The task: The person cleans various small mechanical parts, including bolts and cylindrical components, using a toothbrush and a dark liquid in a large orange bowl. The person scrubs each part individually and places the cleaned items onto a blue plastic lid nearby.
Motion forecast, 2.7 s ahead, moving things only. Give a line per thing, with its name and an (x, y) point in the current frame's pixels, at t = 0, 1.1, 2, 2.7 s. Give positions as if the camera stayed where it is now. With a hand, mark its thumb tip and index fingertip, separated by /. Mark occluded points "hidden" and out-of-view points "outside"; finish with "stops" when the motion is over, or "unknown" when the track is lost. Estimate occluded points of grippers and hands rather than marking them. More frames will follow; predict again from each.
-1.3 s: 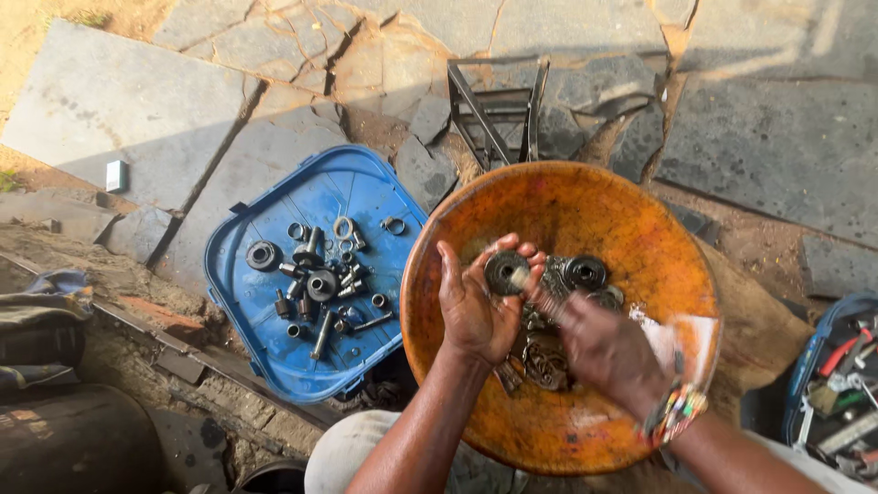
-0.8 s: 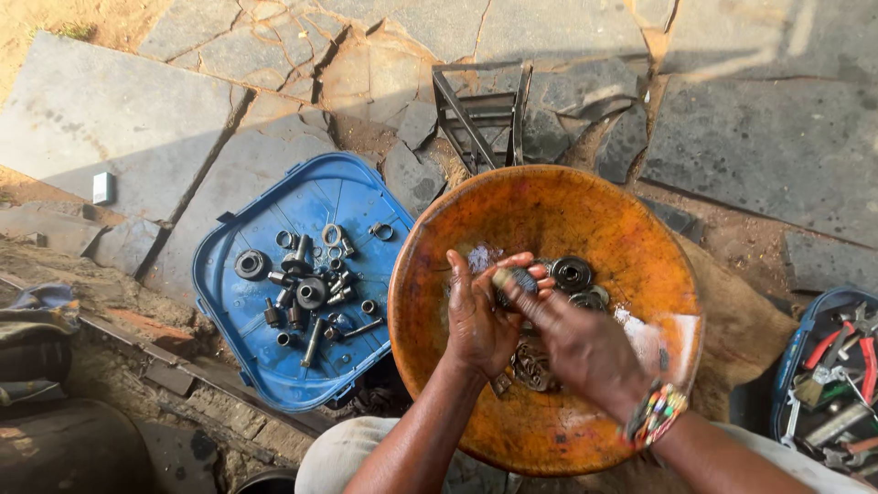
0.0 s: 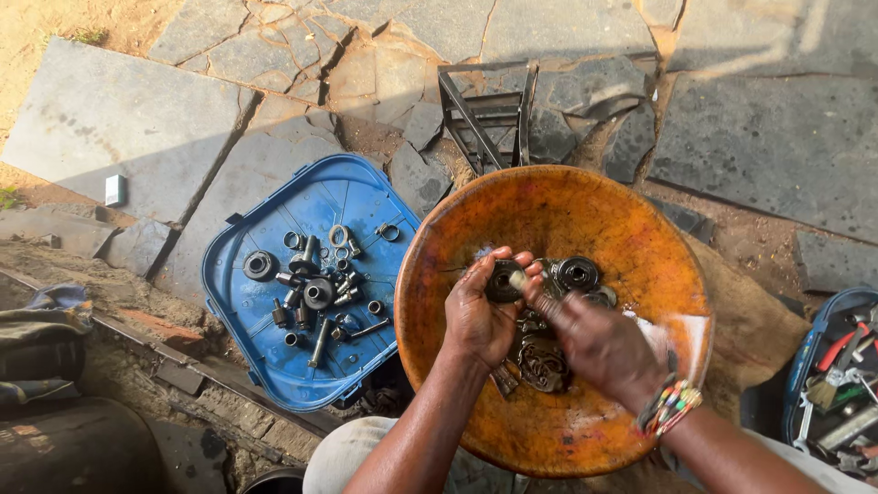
round dark metal gear: (503, 280) (492, 306) (503, 324) (483, 302)
white toothbrush: (551, 312) (537, 335) (608, 269) (608, 293)
left hand: (484, 257)/(504, 255) (457, 256)/(495, 266) (449, 255)/(495, 264) (445, 249)/(471, 256)
right hand: (567, 320)/(536, 297) (550, 343)/(519, 320) (594, 293)/(593, 257) (546, 342)/(534, 318)

